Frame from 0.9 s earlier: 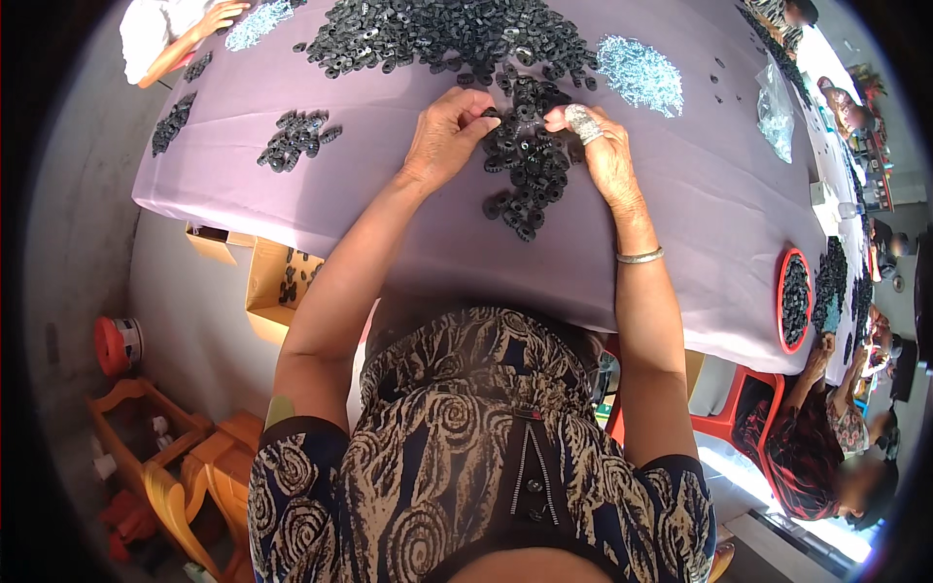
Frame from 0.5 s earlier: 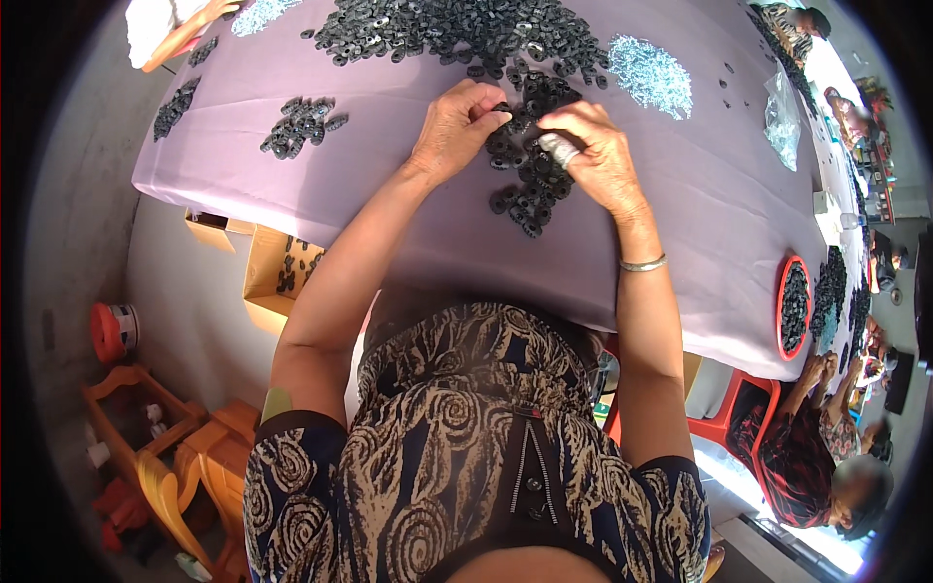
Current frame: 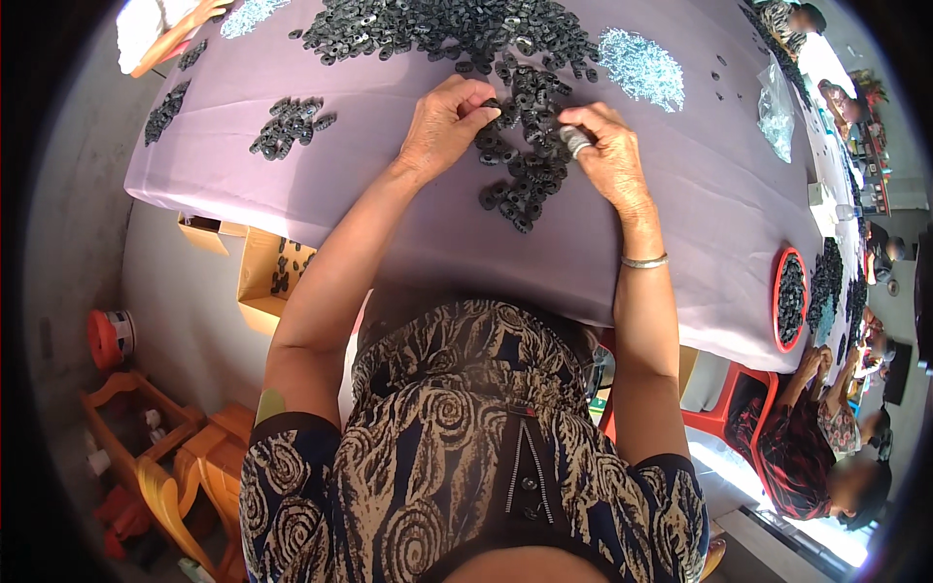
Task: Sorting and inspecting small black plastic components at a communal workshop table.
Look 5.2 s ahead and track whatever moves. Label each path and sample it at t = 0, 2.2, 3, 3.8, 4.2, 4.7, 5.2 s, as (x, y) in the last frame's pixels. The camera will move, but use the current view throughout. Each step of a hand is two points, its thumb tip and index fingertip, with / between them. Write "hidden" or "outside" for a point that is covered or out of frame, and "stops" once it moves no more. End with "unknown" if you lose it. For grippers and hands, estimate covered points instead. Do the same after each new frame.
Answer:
left hand: (494, 113)/(493, 100) (491, 115)/(493, 103) (493, 115)/(493, 101) (503, 118)/(511, 107) (504, 119)/(510, 107) (504, 120)/(505, 106) (499, 119)/(500, 105)
right hand: (570, 133)/(563, 119) (590, 128)/(590, 122) (577, 143)/(567, 128) (570, 133)/(575, 126) (572, 131)/(578, 128) (584, 134)/(579, 131) (585, 128)/(579, 121)

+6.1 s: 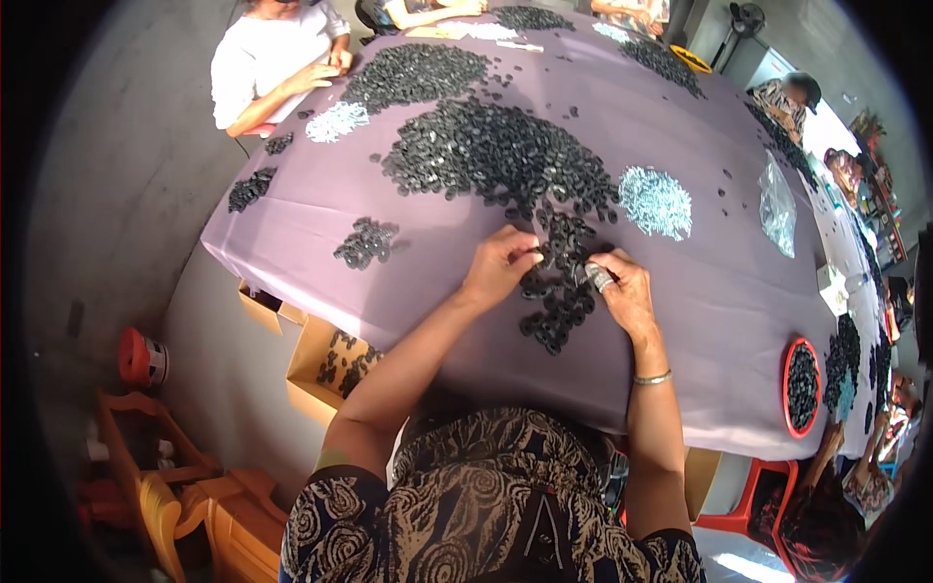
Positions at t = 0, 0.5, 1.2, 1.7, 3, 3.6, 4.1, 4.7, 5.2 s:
small pile of black plastic rings: (558, 286) (558, 286) (555, 280) (561, 276) (551, 270) stops
left hand: (539, 257)/(536, 247) (537, 253)/(536, 245) (536, 254)/(534, 244) (536, 253)/(535, 243) (524, 245)/(521, 234) stops
right hand: (596, 271)/(593, 263) (594, 269)/(596, 263) (541, 302)/(557, 245) (554, 332)/(591, 246) (528, 279)/(556, 198) (519, 295)/(544, 216) (519, 301)/(544, 229) (532, 285)/(555, 236) (530, 281)/(555, 234)

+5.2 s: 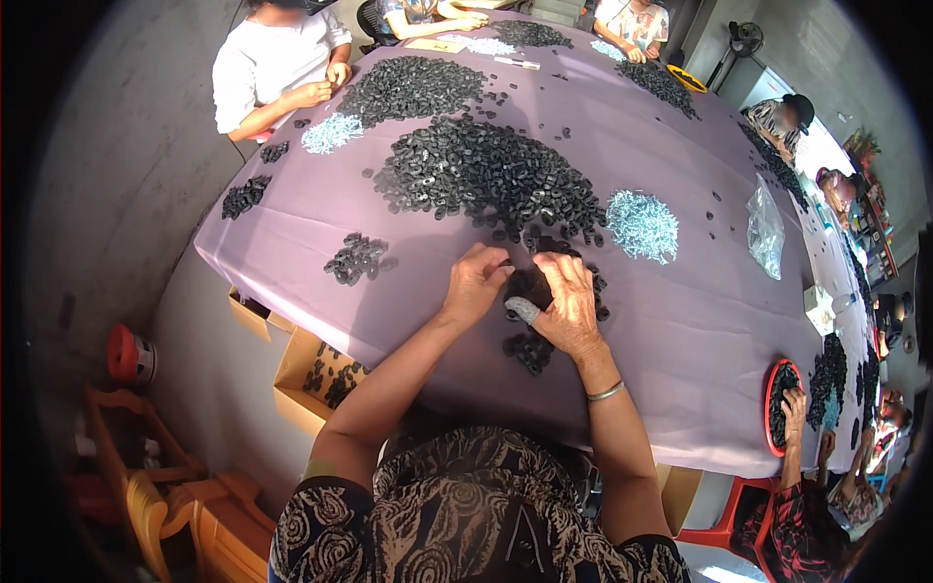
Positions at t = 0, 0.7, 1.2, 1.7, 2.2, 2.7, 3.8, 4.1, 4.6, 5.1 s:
small pile of black plastic rings: (531, 294) (536, 309) (534, 304) (540, 300) (538, 298) (541, 310) stops
right hand: (512, 305)/(538, 259) (551, 282)/(570, 253) (535, 312)/(539, 297) (549, 295)/(562, 273) (548, 269)/(556, 253) (551, 294)/(549, 280) (595, 267)/(601, 260) (593, 270)/(601, 264) (574, 282)/(582, 273) (548, 282)/(553, 269)

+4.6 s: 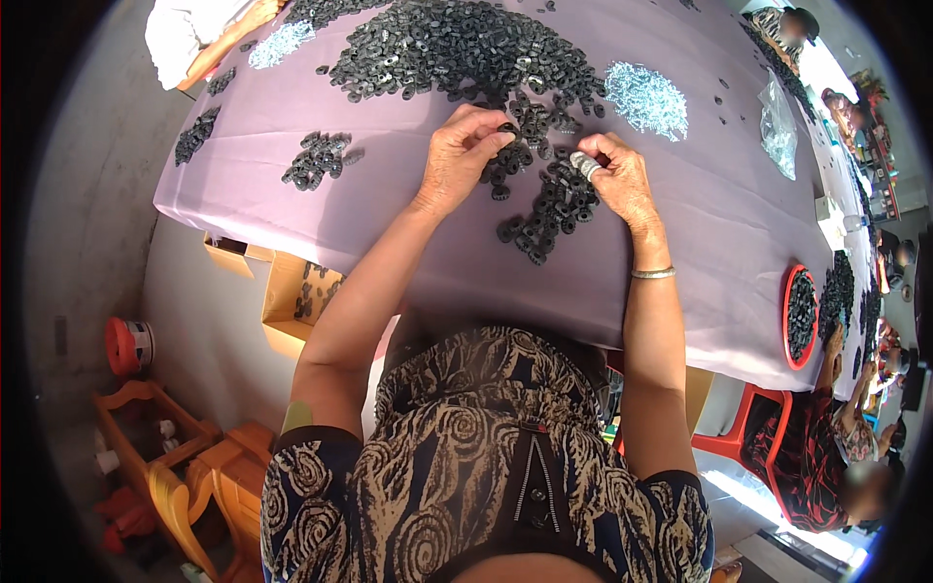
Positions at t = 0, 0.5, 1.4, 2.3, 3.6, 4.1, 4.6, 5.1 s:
small stack of black plastic rings: (506, 128) (503, 128) (512, 135) (508, 132) (506, 131) (509, 135) (511, 136) (519, 143)
left hand: (507, 138)/(508, 123) (505, 136)/(504, 125) (513, 142)/(514, 129) (512, 141)/(512, 128) (509, 141)/(509, 126) (511, 143)/(510, 130) (512, 146)/(513, 132) (515, 151)/(522, 136)
right hand: (575, 158)/(584, 149) (545, 158)/(550, 143) (576, 154)/(572, 144) (572, 147)/(565, 132) (568, 165)/(562, 155) (557, 153)/(555, 142) (551, 152)/(551, 146) (540, 148)/(539, 145)

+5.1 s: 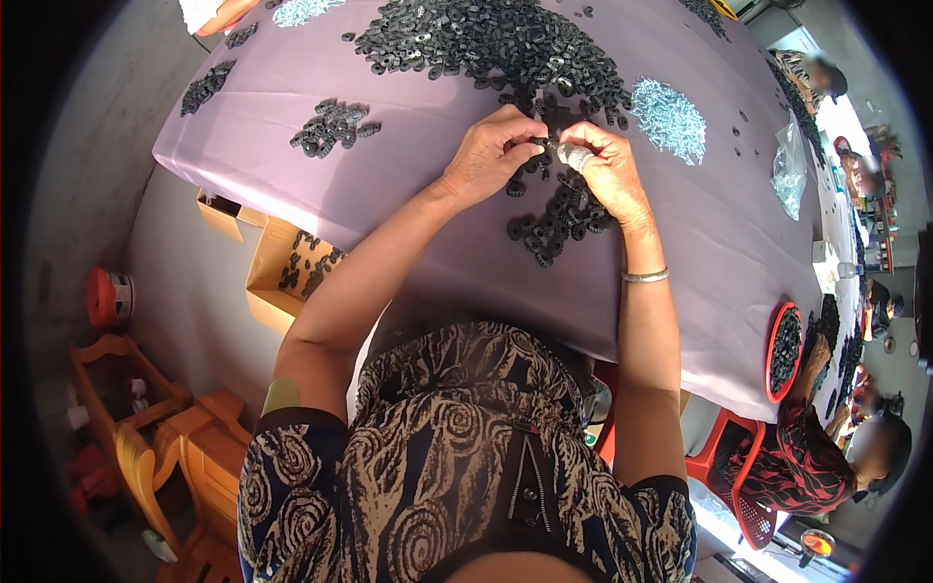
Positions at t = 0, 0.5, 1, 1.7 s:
right hand: (560, 150)/(560, 147) (562, 148)/(560, 145) (573, 165)/(573, 157) (551, 177)/(561, 175)

